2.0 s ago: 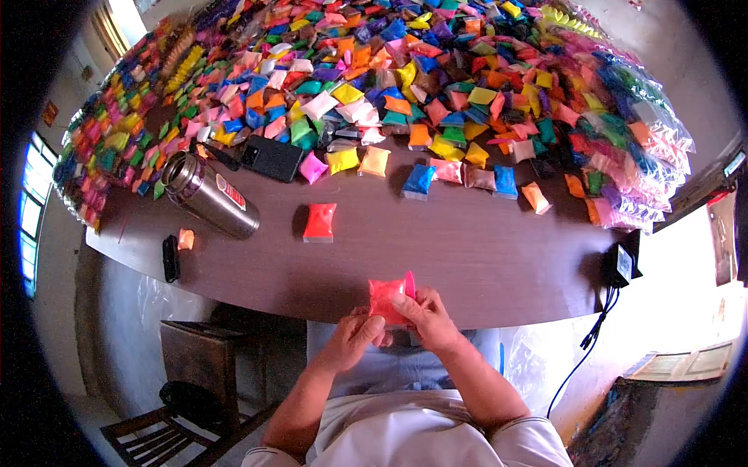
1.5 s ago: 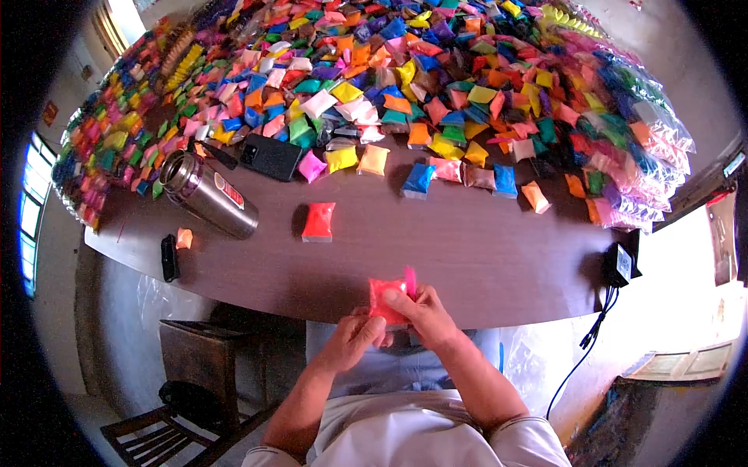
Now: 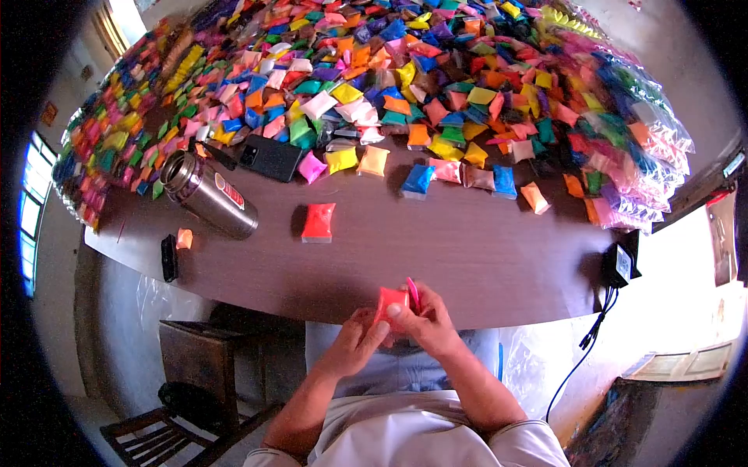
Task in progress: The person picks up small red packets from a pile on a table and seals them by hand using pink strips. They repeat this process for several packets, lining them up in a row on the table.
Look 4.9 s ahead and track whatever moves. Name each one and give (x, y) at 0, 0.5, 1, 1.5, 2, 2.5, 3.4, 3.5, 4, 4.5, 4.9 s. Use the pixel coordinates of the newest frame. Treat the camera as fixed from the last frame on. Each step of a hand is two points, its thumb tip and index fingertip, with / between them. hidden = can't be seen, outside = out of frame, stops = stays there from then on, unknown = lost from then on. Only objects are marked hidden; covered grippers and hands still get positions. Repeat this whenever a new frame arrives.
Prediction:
red packet: (392, 307) (394, 305) (403, 318) (405, 326) (394, 313) (397, 310) (399, 309) (401, 308) (395, 309) (401, 309) (403, 309)
pink plastic strip: (413, 292) (412, 286) (435, 287) (409, 304) (406, 296) hidden hidden hidden hidden hidden hidden
left hand: (387, 324)/(395, 316) (385, 321)/(389, 335) (394, 328)/(398, 353) (413, 340)/(405, 355) (395, 324)/(409, 344) (399, 323)/(410, 347) (403, 321)/(409, 339) (405, 317)/(408, 335) (405, 321)/(410, 342) (402, 320)/(403, 348) (403, 321)/(402, 347)
right hand: (392, 302)/(389, 304) (396, 300)/(385, 310) (444, 293)/(443, 300) (398, 312)/(418, 306) (412, 303)/(419, 309) (408, 314)/(420, 314) (403, 303)/(423, 303) (404, 299)/(425, 300) (400, 306)/(416, 307) (415, 311)/(431, 313) (417, 308)/(432, 310)

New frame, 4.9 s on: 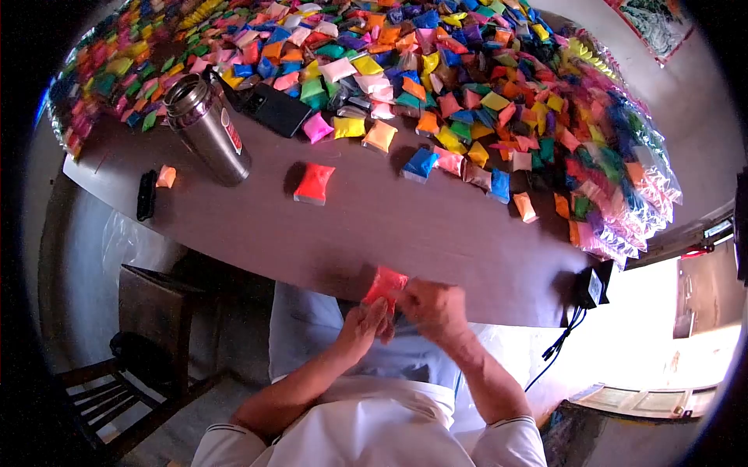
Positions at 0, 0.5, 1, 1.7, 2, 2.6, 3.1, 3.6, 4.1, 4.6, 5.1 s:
red packet: (386, 287) (386, 287) (389, 285) (389, 284) (387, 284) (366, 206) (346, 185) (343, 169) (342, 176) stops
pink plastic strip: hidden hidden hidden hidden (403, 287) (380, 203) (368, 182) (373, 173) (379, 163) (385, 154) hidden
left hand: (384, 299)/(378, 327) (387, 300)/(387, 323) (387, 291)/(384, 318) (387, 294)/(383, 320) (385, 298)/(382, 322) (376, 304)/(369, 330) (370, 312)/(358, 340) (356, 291)/(351, 318) (362, 288)/(355, 313) (378, 280)/(363, 302) (380, 231)/(367, 259)
right hand: (402, 287)/(416, 292) (398, 285)/(415, 288) (415, 259)/(431, 265) (410, 256)/(426, 261) (405, 290)/(414, 286) (373, 207)/(383, 195) (358, 191)/(366, 179) (318, 181)/(328, 169) (345, 187)/(356, 181) (385, 171)/(384, 172) (538, 152)/(537, 151)

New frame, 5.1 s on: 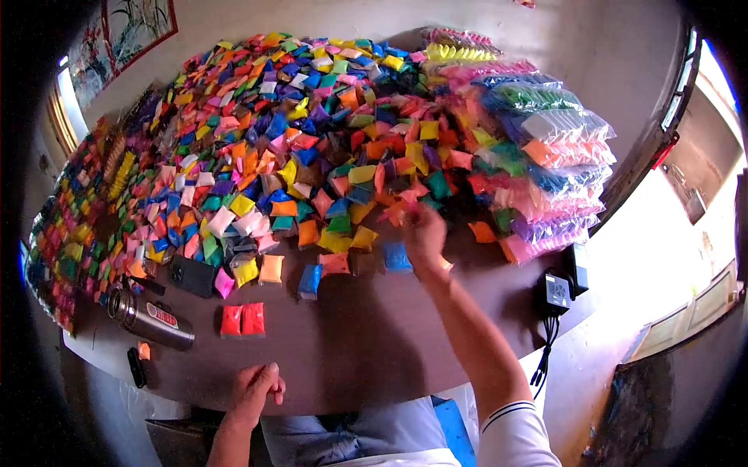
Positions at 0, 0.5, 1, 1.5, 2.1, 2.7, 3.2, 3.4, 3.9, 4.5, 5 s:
pink plastic strip: hidden hidden hidden (412, 242) (307, 351) (312, 350) (318, 350) (316, 348) (313, 353) (319, 359) (323, 360)
red packet: hidden hidden (442, 182) (384, 245) (297, 357) (298, 358) (301, 361) (303, 363) (298, 369) (305, 368) (305, 370)
left hand: (275, 366)/(277, 388) (312, 364)/(306, 373) (311, 366)/(305, 374) (314, 362)/(302, 375) (287, 362)/(295, 363) (300, 375)/(302, 367) (301, 378)/(303, 371) (305, 382)/(306, 380) (298, 379)/(306, 382) (296, 383)/(305, 375) (289, 375)/(305, 371)
right hand: (406, 211)/(408, 209) (422, 188)/(431, 179) (448, 184)/(454, 175) (402, 245)/(401, 251) (296, 356)/(297, 350) (295, 359)/(291, 358) (300, 360)/(299, 358) (301, 362)/(301, 361) (305, 368)/(294, 362) (296, 370)/(302, 366) (305, 368)/(304, 367)

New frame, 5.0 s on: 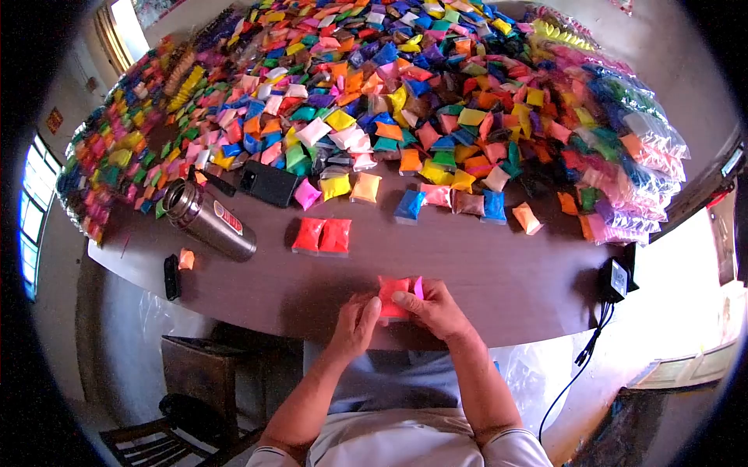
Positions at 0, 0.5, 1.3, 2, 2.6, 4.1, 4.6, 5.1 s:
pink plastic strip: (418, 288) (411, 295) (427, 292) (423, 292) (415, 291) (434, 293) stops
left hand: (379, 300)/(391, 299) (386, 307)/(390, 302) (393, 314)/(393, 304) (390, 312)/(391, 305) (391, 315)/(392, 308) (387, 318)/(390, 320) (392, 316)/(392, 314) (388, 313)/(385, 320)
right hand: (398, 295)/(393, 294) (390, 300)/(387, 299) (399, 294)/(395, 296) (401, 293)/(396, 297) (392, 299)/(387, 303) (404, 305)/(402, 300) (404, 300)/(403, 303) (411, 302)/(409, 311)

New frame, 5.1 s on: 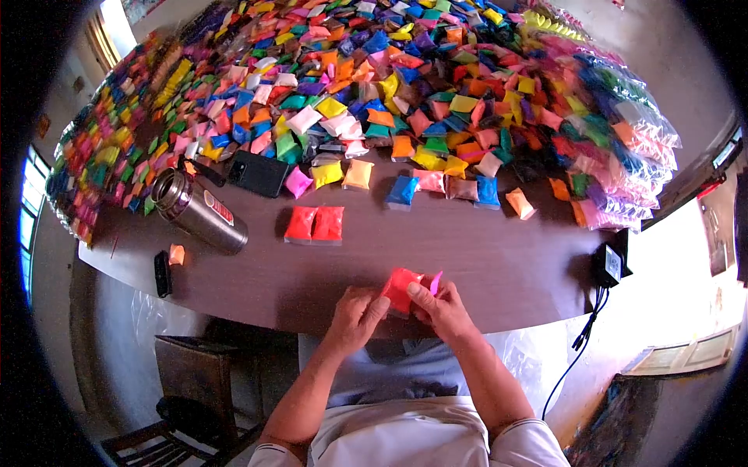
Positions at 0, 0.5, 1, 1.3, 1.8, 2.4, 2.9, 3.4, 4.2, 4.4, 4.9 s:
pink plastic strip: (435, 283) (420, 283) (433, 275) (426, 279) (416, 282) (419, 282) (423, 284) (420, 282) (416, 281) (419, 269) (389, 238)
red packet: (402, 290) (399, 285) (403, 291) (405, 299) (394, 294) (394, 291) (397, 293) (397, 290) (395, 292) (396, 282) (358, 222)
left hand: (385, 300)/(383, 307) (385, 300)/(384, 304) (392, 305)/(388, 310) (392, 307)/(388, 312) (393, 308)/(392, 296) (387, 304)/(388, 295) (392, 307)/(387, 299) (394, 308)/(389, 297) (397, 309)/(394, 296) (398, 304)/(391, 297) (396, 310)/(385, 313)
right hand: (409, 288)/(407, 297) (400, 288)/(395, 290) (427, 279)/(404, 285) (415, 297)/(396, 285) (394, 292)/(393, 294) (397, 292)/(392, 293) (401, 295)/(396, 300) (397, 291)/(390, 293) (402, 291)/(396, 290) (396, 280)/(392, 279) (356, 219)/(370, 204)

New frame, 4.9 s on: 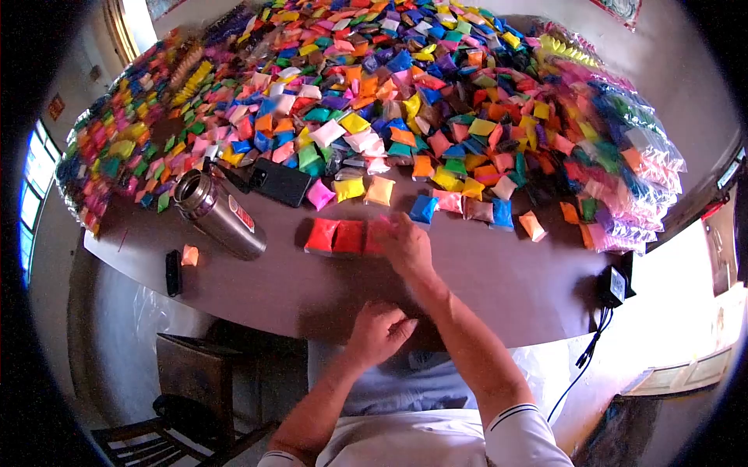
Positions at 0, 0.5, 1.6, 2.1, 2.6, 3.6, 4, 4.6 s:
pink plastic strip: (410, 255) (386, 229) hidden hidden (554, 164) (530, 214) (513, 245) (461, 304)
red packet: hidden hidden hidden hidden (551, 172) (554, 172) (478, 252) (425, 309)
left hand: (414, 324)/(403, 326) (415, 324)/(403, 327) (423, 315)/(411, 324) (419, 310)/(409, 322) (420, 309)/(410, 323) (421, 310)/(410, 323) (423, 311)/(411, 322) (412, 315)/(411, 314)
right hand: (378, 234)/(391, 220) (383, 235)/(389, 228) (549, 168)/(550, 155) (544, 155)/(550, 152) (571, 162)/(569, 151) (564, 166)/(562, 174) (487, 262)/(477, 245) (426, 316)/(423, 305)

